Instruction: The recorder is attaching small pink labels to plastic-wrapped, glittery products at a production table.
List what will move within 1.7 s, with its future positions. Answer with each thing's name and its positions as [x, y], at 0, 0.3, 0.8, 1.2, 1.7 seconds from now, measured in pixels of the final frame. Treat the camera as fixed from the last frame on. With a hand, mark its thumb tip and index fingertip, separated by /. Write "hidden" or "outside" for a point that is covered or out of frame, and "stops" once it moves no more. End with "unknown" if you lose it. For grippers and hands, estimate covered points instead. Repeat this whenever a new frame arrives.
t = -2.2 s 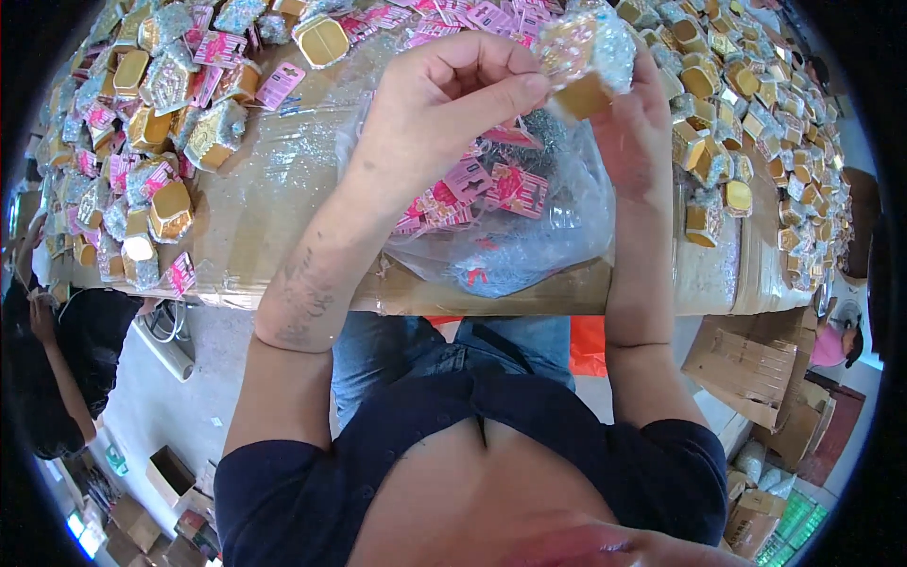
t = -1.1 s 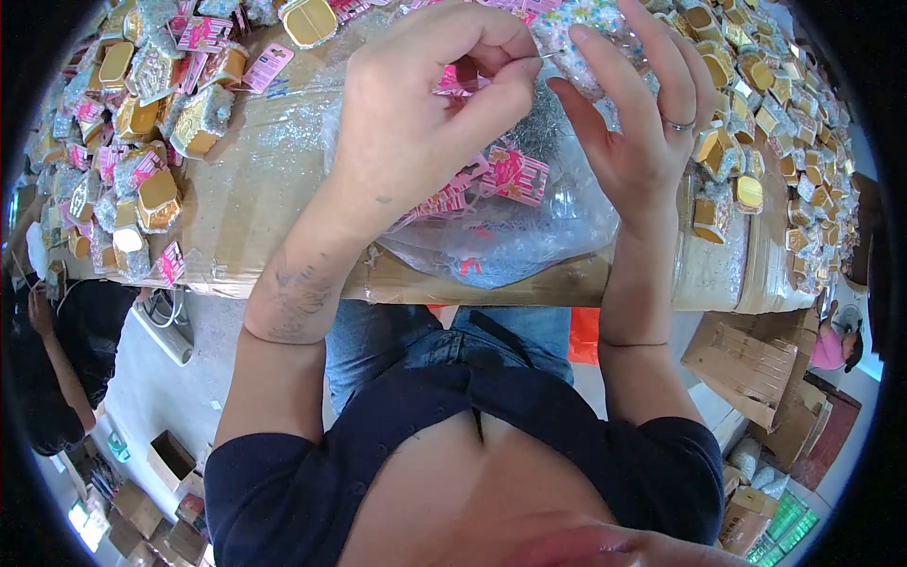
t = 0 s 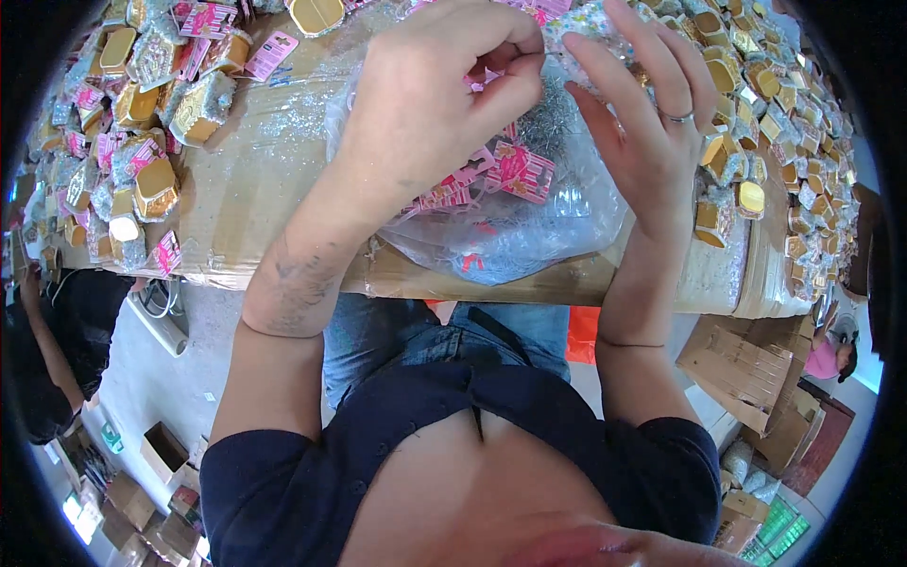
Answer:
pink label tag: [483, 78] [491, 77] [484, 78] [479, 79] [506, 104]
left hand: [528, 68]/[524, 50] [526, 67]/[532, 47] [506, 62]/[532, 29] [512, 66]/[509, 42] [513, 70]/[507, 58]
right hand: [588, 83]/[568, 41] [580, 84]/[558, 36] [570, 94]/[559, 32] [572, 92]/[553, 40] [573, 93]/[547, 54]

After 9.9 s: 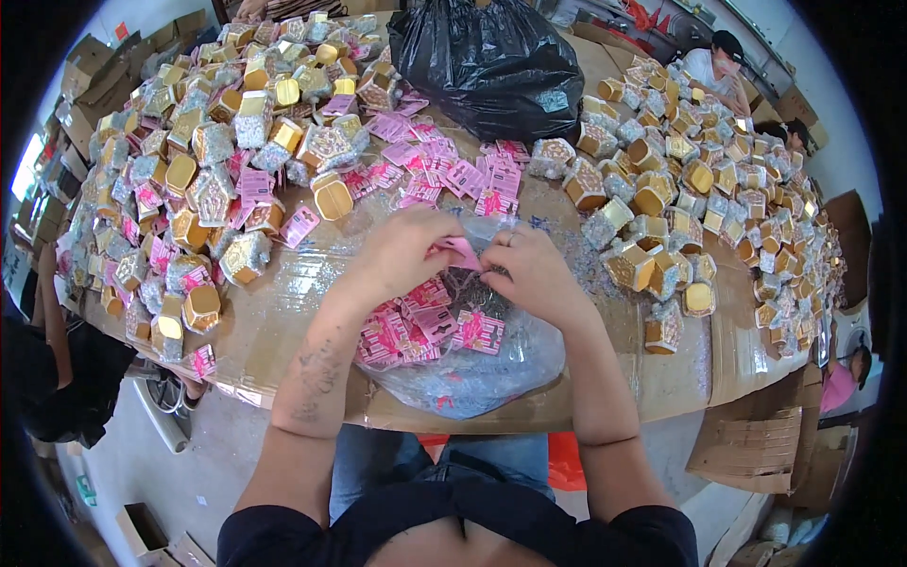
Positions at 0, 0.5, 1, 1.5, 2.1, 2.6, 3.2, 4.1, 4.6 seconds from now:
pink label tag: [459, 254] [433, 213] [427, 213] [457, 239] [493, 271] [483, 263] [492, 283] [464, 293] hidden
left hand: [450, 258]/[455, 237] [435, 212]/[425, 211] [436, 219]/[448, 176] [446, 209]/[468, 180] [477, 253]/[491, 207] [476, 239]/[484, 206] [486, 256]/[495, 223] [485, 259]/[488, 249] [477, 245]/[478, 245]
right hand: [490, 280]/[492, 270] [482, 282]/[486, 269] [490, 266]/[492, 260] [518, 231]/[514, 231] [518, 238]/[510, 238] [515, 243]/[510, 249] [509, 240]/[496, 236] [492, 251]/[470, 234] [497, 240]/[494, 224]

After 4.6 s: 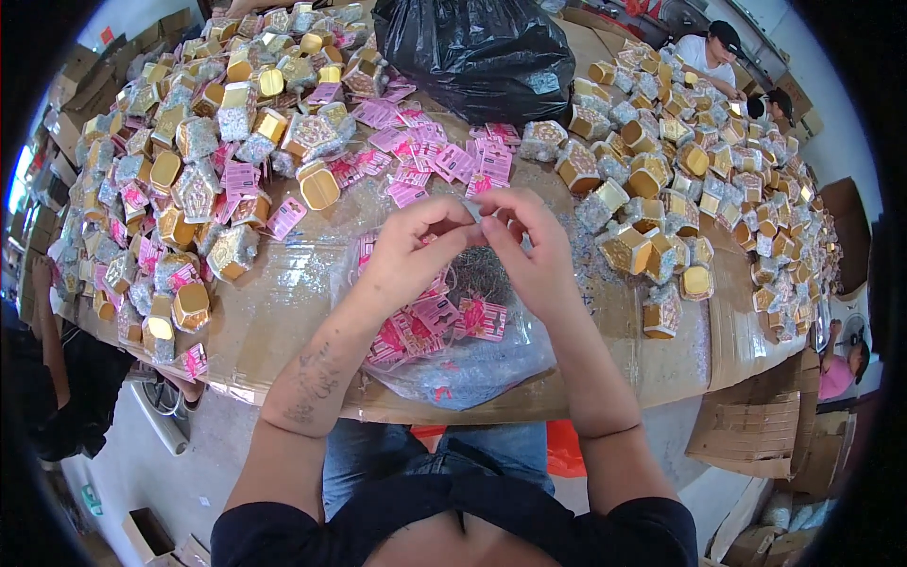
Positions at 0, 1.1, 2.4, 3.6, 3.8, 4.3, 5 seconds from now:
glittery gold house ornament: [625, 249] [625, 249] [625, 249] [509, 205] [514, 206] [520, 211] [525, 213]
left hand: [470, 230]/[471, 230] [477, 234]/[475, 230] [474, 231]/[470, 222] [473, 239]/[473, 239] [473, 238]/[472, 238] [477, 240]/[475, 242] [477, 243]/[477, 247]
right hand: [491, 224]/[487, 208] [248, 428]/[260, 407] [239, 379]/[253, 349] [540, 195]/[510, 189] [544, 197]/[512, 189] [547, 200]/[520, 176] [551, 203]/[524, 170]

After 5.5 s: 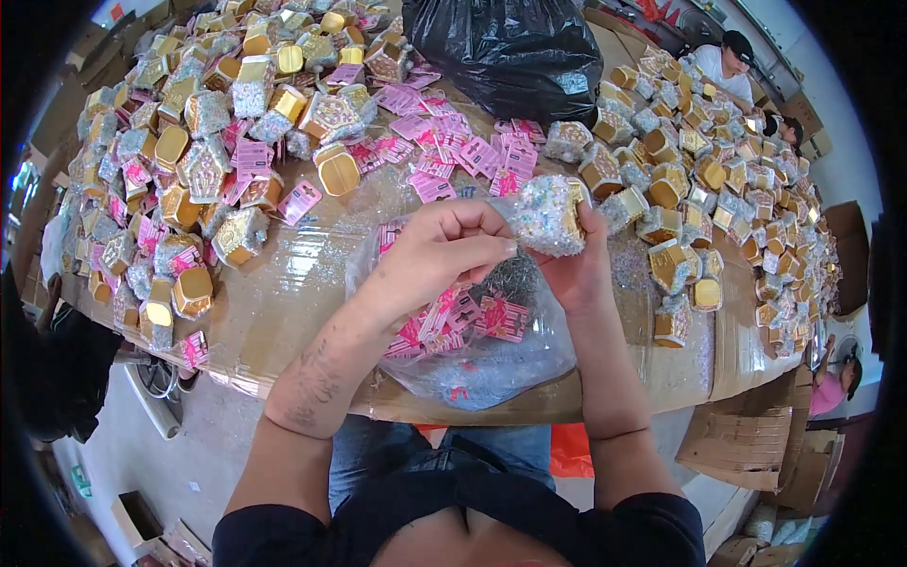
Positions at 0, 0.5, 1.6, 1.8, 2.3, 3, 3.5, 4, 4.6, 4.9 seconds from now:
pink label tag: hidden hidden [440, 301] [459, 285] [479, 269] [503, 249] hidden hidden hidden hidden
glittery gold house ornament: [550, 215] [553, 216] [568, 221] [565, 214] [555, 210] [539, 220] [326, 79] [412, 81] stops
pink label tag: hidden hidden hidden hidden hidden hidden [445, 225] [456, 213] [451, 209] [468, 205]
left hand: [511, 245]/[505, 253] [510, 245]/[504, 256] [497, 223]/[495, 230] [499, 225]/[493, 229] [497, 239]/[497, 230] [520, 261]/[526, 189] [405, 167]/[362, 115] [456, 216]/[450, 196] [451, 209]/[452, 190] [470, 221]/[470, 201]
right hand: [587, 198]/[544, 179] [583, 202]/[545, 172] [579, 239]/[601, 174] [583, 224]/[591, 169] [586, 194]/[565, 175] [575, 191]/[545, 228] [510, 271]/[508, 245] [513, 270]/[515, 261] [519, 259]/[522, 253] [503, 279]/[500, 267]

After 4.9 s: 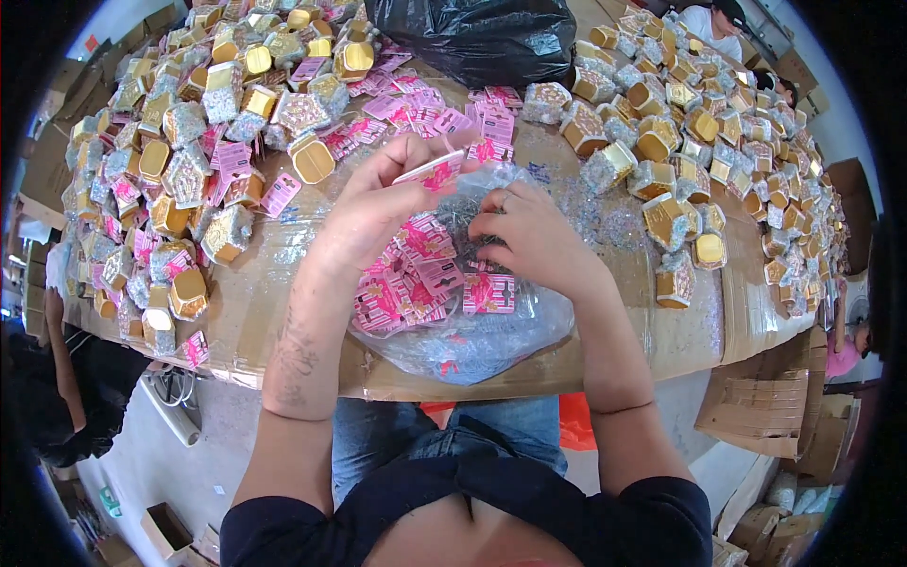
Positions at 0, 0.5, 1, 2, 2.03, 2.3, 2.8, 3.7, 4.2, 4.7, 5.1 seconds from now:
pink label tag: [431, 172] [434, 187] [440, 215] [482, 222] [483, 222] [477, 217] [497, 244] [473, 247] [457, 262] [473, 241] [468, 259]
left hand: [435, 188]/[434, 168] [427, 157]/[445, 122] [431, 169]/[421, 100] [476, 218]/[483, 136] [478, 219]/[487, 137] [474, 211]/[483, 144] [480, 205]/[483, 153] [486, 212]/[489, 195] [485, 212]/[483, 204] [474, 199]/[477, 198] [470, 196]/[470, 199]
right hand: [488, 248]/[484, 235] [495, 227]/[491, 221] [501, 218]/[499, 209] [508, 195]/[504, 183] [507, 195]/[502, 183] [497, 200]/[492, 193] [499, 193]/[493, 193] [490, 203]/[471, 198] [484, 213]/[470, 205] [584, 143]/[604, 127] [577, 164]/[613, 134]

